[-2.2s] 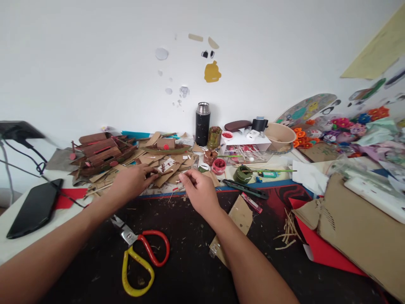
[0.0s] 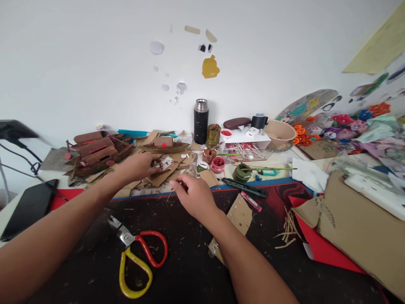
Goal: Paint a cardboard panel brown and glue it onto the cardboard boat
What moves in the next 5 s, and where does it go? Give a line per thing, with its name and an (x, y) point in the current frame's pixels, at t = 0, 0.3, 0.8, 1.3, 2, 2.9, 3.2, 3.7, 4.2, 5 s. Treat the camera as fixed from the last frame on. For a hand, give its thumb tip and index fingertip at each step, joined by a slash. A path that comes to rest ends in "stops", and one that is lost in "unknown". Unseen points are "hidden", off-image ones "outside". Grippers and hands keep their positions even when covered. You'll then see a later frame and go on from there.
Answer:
thin brown stick: hidden hidden hidden hidden (167, 174) (173, 182) (175, 181) (176, 181) (177, 179) (181, 176)
right hand: (171, 182)/(172, 186) (170, 184)/(172, 188) (167, 186)/(171, 189) (166, 187)/(169, 189) (173, 174)/(175, 182) (177, 172)/(180, 176) (177, 173)/(179, 177) (178, 173)/(181, 177) (177, 174)/(180, 176) (181, 170)/(183, 175)

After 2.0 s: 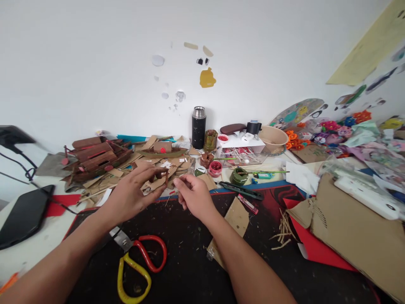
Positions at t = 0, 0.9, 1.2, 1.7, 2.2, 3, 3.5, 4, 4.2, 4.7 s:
thin brown stick: (167, 178) (173, 186) (175, 185) (176, 185) (176, 183) (181, 180) hidden hidden hidden hidden
left hand: (166, 185)/(167, 172) (170, 191)/(176, 179) (171, 192)/(177, 179) (172, 193)/(177, 175) (172, 192)/(176, 176) (166, 183)/(166, 170) (152, 177)/(149, 170) (156, 180)/(156, 172) (158, 175)/(160, 168) (160, 173)/(167, 166)
right hand: (173, 179)/(174, 186) (177, 176)/(179, 181) (176, 177)/(178, 181) (178, 177)/(180, 181) (177, 178)/(180, 180) (180, 174)/(182, 180) (184, 169)/(190, 185) (184, 171)/(189, 181) (186, 168)/(190, 181) (190, 165)/(189, 181)

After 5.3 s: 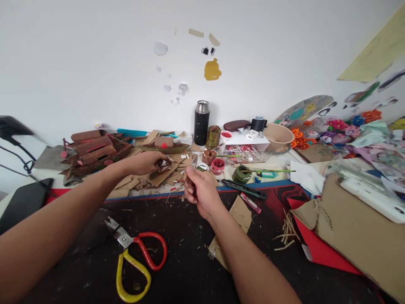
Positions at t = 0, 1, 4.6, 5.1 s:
left hand: (159, 168)/(171, 163) (160, 156)/(159, 157) (114, 166)/(116, 175) (95, 176)/(99, 176)
right hand: (187, 164)/(190, 180) (187, 164)/(190, 181) (195, 160)/(199, 178) (189, 164)/(192, 182)

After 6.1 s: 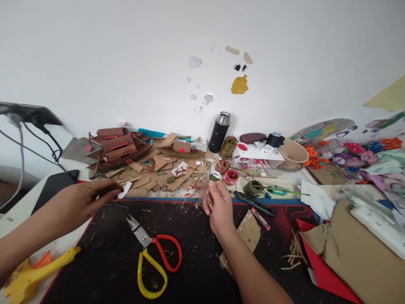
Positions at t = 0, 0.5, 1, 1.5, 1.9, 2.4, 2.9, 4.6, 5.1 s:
right hand: (210, 180)/(210, 197) (209, 181)/(209, 203) (212, 177)/(212, 198) (212, 176)/(211, 196) (208, 179)/(208, 199) (207, 180)/(206, 200) (205, 180)/(204, 200) (202, 182)/(200, 188) (198, 184)/(198, 190)

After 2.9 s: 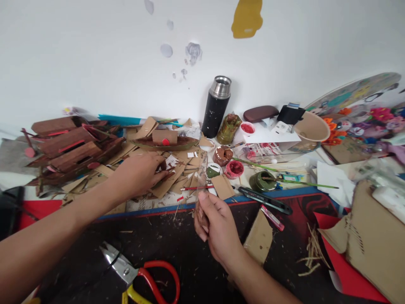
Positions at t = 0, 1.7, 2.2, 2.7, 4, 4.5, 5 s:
thin brown stick: hidden (190, 198) (185, 205) (195, 197) (189, 201) (193, 193) (176, 213)
thin brown stick: hidden hidden (176, 206) hidden (182, 212) (166, 203) (169, 212)
right hand: (200, 191)/(202, 216) (196, 196)/(195, 199) (190, 201)/(191, 204) (198, 195)/(200, 202) (192, 201)/(191, 205) (192, 201)/(191, 205) (177, 216)/(177, 212)

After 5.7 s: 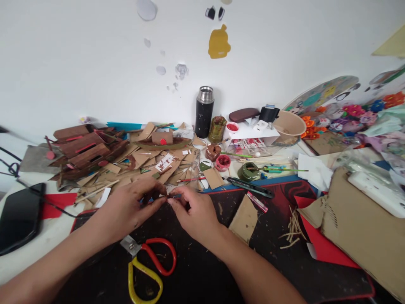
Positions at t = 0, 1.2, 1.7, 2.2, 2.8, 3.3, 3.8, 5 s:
small brown cardboard boat: (163, 141) (163, 141) (170, 141) (175, 141) (171, 143) (160, 148) (154, 145) (150, 145)
left hand: (164, 196)/(163, 197) (157, 166)/(153, 160) unknown
right hand: (170, 199)/(167, 196) (171, 196)/(171, 196) (174, 193)/(174, 194) stops

